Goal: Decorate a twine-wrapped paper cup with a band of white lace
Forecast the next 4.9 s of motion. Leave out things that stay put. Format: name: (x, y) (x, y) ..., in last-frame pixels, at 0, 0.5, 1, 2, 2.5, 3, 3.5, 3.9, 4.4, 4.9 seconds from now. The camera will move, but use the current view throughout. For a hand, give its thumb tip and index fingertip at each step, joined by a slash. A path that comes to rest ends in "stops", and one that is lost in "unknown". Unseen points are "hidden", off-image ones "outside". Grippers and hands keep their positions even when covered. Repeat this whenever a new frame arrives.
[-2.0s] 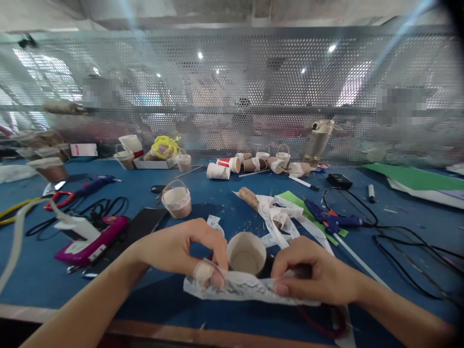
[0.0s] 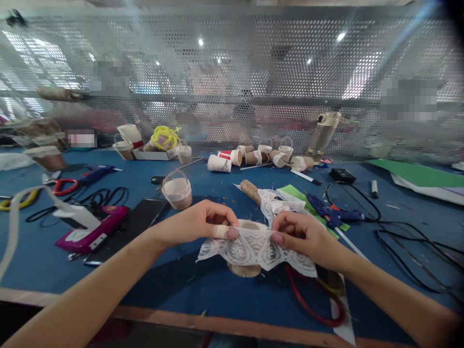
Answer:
twine-wrapped paper cup: (246, 253) (246, 247) (253, 248) (260, 268) (261, 273) (261, 272) (262, 277) (265, 280) (259, 271) (254, 258)
white lace band: (252, 248) (253, 246) (254, 247) (259, 260) (262, 265) (262, 264) (263, 268) (264, 274) (258, 266) (260, 252)
left hand: (240, 237)/(234, 239) (241, 234)/(236, 236) (248, 234)/(242, 237) (243, 247)/(245, 239) (242, 261)/(248, 242) (243, 264)/(249, 241) (241, 270)/(249, 240) (249, 270)/(249, 260) (245, 268)/(259, 246) (255, 249)/(252, 234)
right hand: (272, 240)/(277, 240) (269, 234)/(274, 236) (265, 246)/(261, 233) (278, 250)/(279, 249) (286, 255)/(282, 249) (288, 254)/(284, 249) (288, 258)/(283, 252) (284, 261)/(281, 255) (273, 257)/(275, 252) (266, 250)/(270, 246)

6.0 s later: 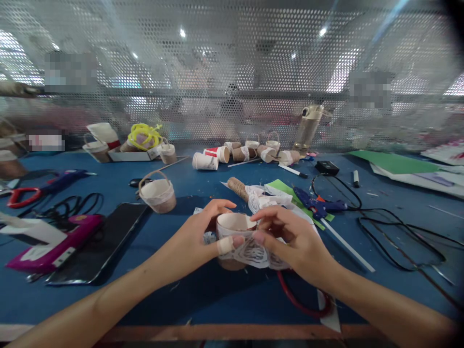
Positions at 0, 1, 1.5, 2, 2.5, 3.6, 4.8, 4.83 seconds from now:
twine-wrapped paper cup: (233, 240) (226, 240) (227, 243) (221, 252) (227, 266) (239, 269) (244, 263) (244, 263)
white lace band: (250, 246) (242, 241) (237, 247) (228, 267) (258, 223) (221, 257) (238, 248) (238, 248)
left hand: (244, 236)/(236, 212) (226, 218)/(234, 205) (220, 227)/(237, 203) (205, 242)/(240, 205) (203, 296)/(243, 232) (225, 328)/(249, 240) (241, 302)/(258, 241) (241, 302)/(258, 241)
right hand: (254, 237)/(251, 225) (262, 231)/(263, 223) (261, 233)/(261, 227) (261, 236)/(260, 236) (261, 242)/(257, 247) (264, 239)/(257, 240) (268, 225)/(260, 210) (267, 225)/(260, 209)

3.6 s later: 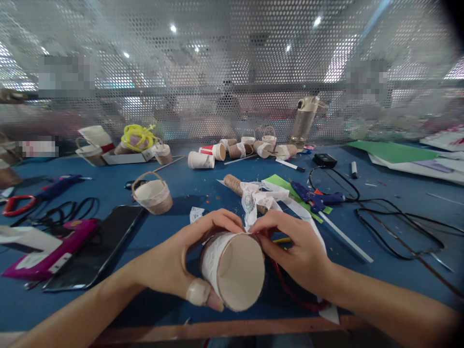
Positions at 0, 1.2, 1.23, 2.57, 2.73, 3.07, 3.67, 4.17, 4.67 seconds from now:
twine-wrapped paper cup: (232, 269) (239, 261) (239, 261) (245, 256) (247, 258) (238, 265) (229, 255) (232, 261) (231, 247)
white lace band: (215, 257) (232, 247) (232, 247) (247, 236) (247, 236) (243, 242) (212, 273) (231, 282) (236, 271)
left hand: (218, 329)/(242, 238) (236, 301)/(252, 239) (237, 301)/(252, 239) (240, 279)/(223, 182) (237, 280)/(230, 187) (218, 228)/(245, 204) (185, 219)/(208, 223) (240, 294)/(253, 237) (243, 268)/(246, 218)
right hand: (259, 236)/(251, 238) (261, 222)/(254, 207) (260, 222)/(254, 206) (262, 229)/(268, 204) (261, 233)/(268, 209) (263, 256)/(257, 255) (267, 269)/(244, 280) (266, 296)/(241, 311) (263, 247)/(247, 239)

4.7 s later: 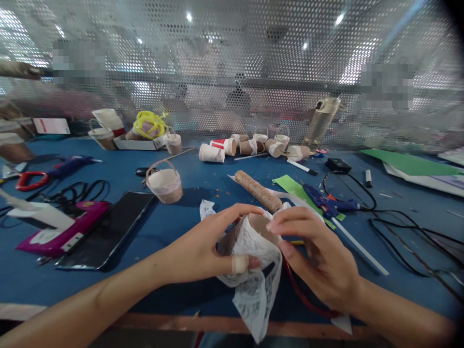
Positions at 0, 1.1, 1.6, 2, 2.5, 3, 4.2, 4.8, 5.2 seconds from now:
twine-wrapped paper cup: (250, 244) (261, 212) (257, 233) (249, 225) (246, 216) (245, 215) (247, 220) (245, 210) (247, 211)
white lace band: (255, 269) (269, 239) (264, 245) (261, 240) (263, 241) (261, 239) (256, 236) (254, 236) (259, 242)
left hand: (261, 267)/(264, 216) (245, 236)/(243, 245) (256, 255)/(260, 211) (255, 242)/(244, 221) (253, 236)/(239, 220) (245, 230)/(237, 218) (245, 211)/(238, 218) (241, 211)/(235, 213) (243, 230)/(256, 223)
right hand: (285, 247)/(272, 238) (280, 217)/(281, 214) (273, 235)/(267, 227) (280, 221)/(275, 220) (278, 228)/(276, 222) (282, 217)/(279, 214) (268, 231)/(263, 216) (270, 227)/(264, 215) (275, 236)/(264, 232)

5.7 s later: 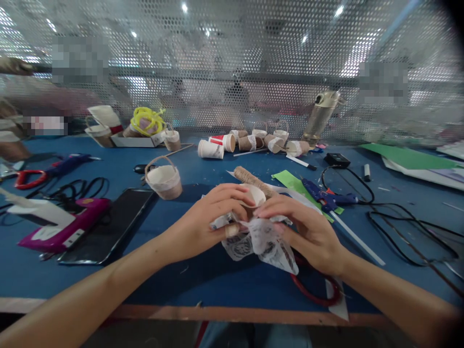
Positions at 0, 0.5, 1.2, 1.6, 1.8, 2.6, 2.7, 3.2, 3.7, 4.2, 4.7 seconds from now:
twine-wrapped paper cup: (248, 205) (255, 198) (278, 168) (277, 167) (256, 177) (185, 192) stops
white lace band: (260, 239) (237, 224) (231, 220) (229, 223) (225, 226) (238, 240) (241, 240) (253, 230) (256, 224) (246, 233) (241, 226)
scissors with red and yellow handles: (307, 271) (307, 271) (307, 271) (307, 271) (307, 271) (307, 271) (307, 271) (307, 271) (307, 271) (307, 271) (298, 259)
left hand: (245, 227)/(246, 228) (220, 190)/(219, 189) (212, 189)/(210, 184) (215, 191)/(212, 188) (221, 202)/(219, 201) (234, 217)/(240, 215) (237, 217)/(239, 215) (242, 213)/(238, 213) (249, 236)/(259, 226) (242, 223)/(255, 213) (238, 216)/(249, 186)
right hand: (276, 227)/(260, 220) (265, 214)/(269, 212) (288, 177)/(289, 180) (288, 181)/(290, 183) (270, 190)/(266, 190) (244, 245)/(242, 201) (249, 237)/(243, 201) (260, 219)/(263, 199) (276, 195)/(271, 191) (291, 214)/(282, 211) (319, 266)/(297, 255)

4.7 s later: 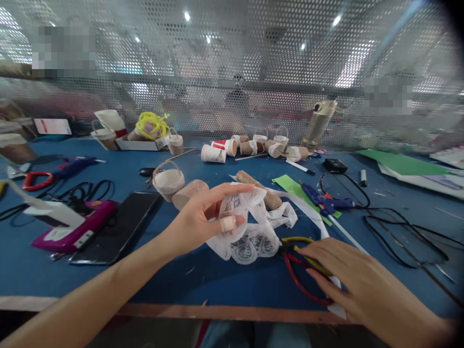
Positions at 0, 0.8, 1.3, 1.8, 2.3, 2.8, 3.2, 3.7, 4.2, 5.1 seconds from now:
white lace band: (246, 227) (218, 193) (192, 189) (239, 215) (247, 222) (250, 225) (251, 227) (252, 235) stops
scissors with red and yellow handles: (299, 259) (345, 248) (335, 244) (323, 240) (300, 238) (302, 239) (301, 240) (304, 243) (305, 243) (300, 242)
left hand: (244, 218)/(254, 191) (214, 183)/(197, 144) (195, 171)/(167, 135) (246, 234)/(254, 184) (255, 247)/(262, 194) (259, 249)/(264, 197) (260, 252)/(267, 201) (257, 243)/(272, 219) (257, 243)/(268, 203) (261, 249)/(271, 203)
right hand: (319, 266)/(298, 256) (344, 254)/(324, 230) unknown

